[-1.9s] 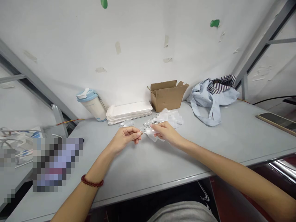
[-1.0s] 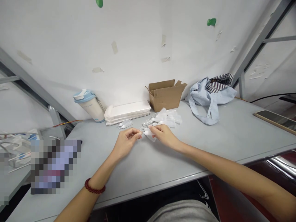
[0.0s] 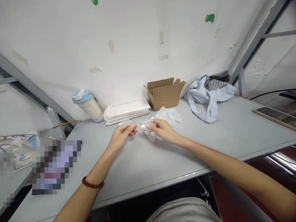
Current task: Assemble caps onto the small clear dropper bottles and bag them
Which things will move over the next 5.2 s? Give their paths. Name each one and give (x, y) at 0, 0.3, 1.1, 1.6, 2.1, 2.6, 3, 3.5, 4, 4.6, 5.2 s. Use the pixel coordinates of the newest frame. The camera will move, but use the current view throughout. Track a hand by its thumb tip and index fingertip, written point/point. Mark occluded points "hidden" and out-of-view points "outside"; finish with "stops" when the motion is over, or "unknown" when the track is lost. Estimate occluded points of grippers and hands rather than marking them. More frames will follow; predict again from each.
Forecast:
small clear dropper bottle: (147, 126) (145, 128) (144, 128) (144, 131) (127, 126) (127, 129) hidden hidden hidden hidden hidden
small clear dropper bottle: hidden hidden hidden hidden hidden (148, 136) (147, 124) (146, 123) (147, 126) stops
left hand: (135, 125)/(138, 128) (139, 129)/(139, 133) (136, 126)/(137, 132) (138, 133)/(137, 139) (122, 131)/(119, 138) (126, 133)/(121, 140) (135, 133)/(137, 128) (137, 131)/(138, 128) (136, 129)/(138, 134) (137, 130)/(138, 137) (137, 130)/(138, 137)
right hand: (146, 125)/(151, 130) (146, 127)/(150, 131) (145, 128)/(149, 134) (144, 131)/(146, 134) (149, 134)/(149, 131) (148, 140)/(151, 138) (149, 125)/(147, 127) (150, 118)/(149, 124) (150, 120)/(149, 126) (150, 121)/(150, 128) (150, 120)/(150, 129)

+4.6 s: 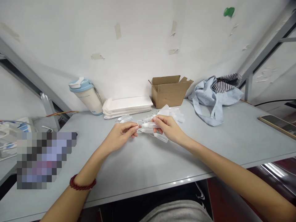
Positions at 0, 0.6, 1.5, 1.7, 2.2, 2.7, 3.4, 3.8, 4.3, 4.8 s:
small clear dropper bottle: (149, 125) (149, 125) (149, 125) (150, 125) (149, 127) (149, 128) (152, 130) (152, 129) (152, 129) (151, 133)
left hand: (139, 127)/(139, 134) (139, 127)/(139, 135) (139, 127)/(139, 134) (138, 128)/(139, 133) (139, 129)/(139, 136) (140, 130)/(138, 138) (143, 134)/(142, 143) (144, 134)/(145, 139) (146, 133)/(145, 136) (145, 135)/(145, 139)
right hand: (154, 118)/(153, 126) (154, 118)/(153, 127) (155, 118)/(153, 127) (155, 118)/(153, 127) (155, 119)/(157, 129) (154, 120)/(157, 130) (154, 121)/(153, 129) (155, 119)/(154, 129) (155, 119)/(157, 130) (154, 123)/(154, 132)

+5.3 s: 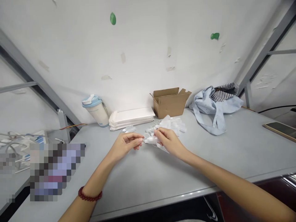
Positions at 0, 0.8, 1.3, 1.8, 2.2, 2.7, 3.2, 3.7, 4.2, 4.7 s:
small clear dropper bottle: (151, 140) (153, 144) (129, 140) stops
small clear dropper bottle: hidden hidden (150, 141) (150, 140) (151, 136) (150, 136) (150, 137) (150, 138) (150, 142) (149, 138)
left hand: (143, 140)/(145, 140) (148, 146)/(148, 153) (127, 133)/(126, 135) (133, 140)/(129, 138) (140, 134)/(141, 136) (141, 136)/(142, 142) (143, 136)/(144, 143) (144, 137)/(143, 146) (146, 142)/(145, 151) (141, 141)/(142, 141)
right hand: (155, 130)/(159, 140) (154, 134)/(159, 145) (151, 143)/(149, 141) (152, 142)/(149, 140) (152, 135)/(149, 136) (152, 134)/(149, 137) (152, 135)/(149, 138) (152, 137)/(149, 139) (152, 141)/(149, 142) (151, 138)/(148, 138)

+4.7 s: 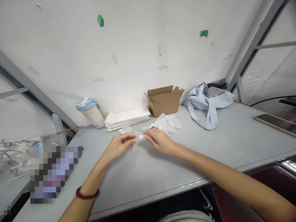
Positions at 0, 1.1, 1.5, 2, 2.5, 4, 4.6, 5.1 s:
small clear dropper bottle: (144, 136) (117, 128) (118, 133) stops
left hand: (136, 139)/(137, 139) (116, 129)/(113, 124) (117, 135)/(114, 134) (115, 132)/(113, 128) (125, 135)/(120, 126) (134, 135)/(137, 133) (134, 135)/(136, 139) (134, 135)/(137, 138)
right hand: (145, 136)/(143, 136) (145, 135)/(143, 129) (146, 138)/(142, 130) (146, 136)/(143, 133) (150, 134)/(147, 136) (148, 127)/(144, 124) (148, 128)/(144, 126) (147, 129)/(144, 127)

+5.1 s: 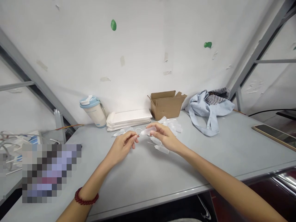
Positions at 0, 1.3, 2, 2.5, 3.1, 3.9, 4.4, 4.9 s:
small clear dropper bottle: (148, 131) (147, 131) (147, 132) (146, 135) (146, 136) (142, 137) (140, 135) (141, 132)
left hand: (136, 136)/(139, 140) (137, 136)/(139, 140) (137, 137)/(139, 141) (140, 139)/(141, 144) (141, 141)/(141, 147) (138, 137)/(137, 145) (135, 137)/(134, 142) (135, 134)/(135, 140)
right hand: (151, 131)/(147, 129) (151, 131)/(147, 129) (151, 131)/(147, 129) (150, 135)/(146, 133) (150, 137)/(146, 136) (146, 136)/(143, 134) (145, 135)/(142, 132) (145, 132)/(142, 132)

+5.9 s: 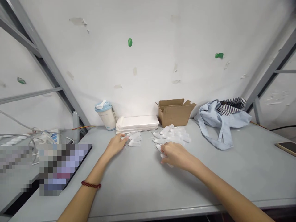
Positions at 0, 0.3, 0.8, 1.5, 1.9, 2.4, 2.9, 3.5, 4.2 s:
small clear dropper bottle: (166, 160) (165, 160) (159, 144) (158, 146) (157, 146) (156, 146) (156, 147) (156, 150) (153, 148)
left hand: (130, 136)/(127, 136) (137, 145)/(132, 133) (136, 136)/(135, 135) (144, 139)/(145, 144) (147, 143)/(147, 147) (148, 143)/(148, 147) (148, 144)/(148, 149) (150, 148)/(150, 153) (147, 143)/(148, 149)
right hand: (164, 161)/(166, 158) (165, 163)/(164, 161) (157, 145)/(154, 145) (156, 146)/(152, 146) (156, 146)/(152, 146) (156, 146)/(152, 146) (155, 147)/(151, 147) (154, 150)/(151, 151) (154, 147)/(149, 147)

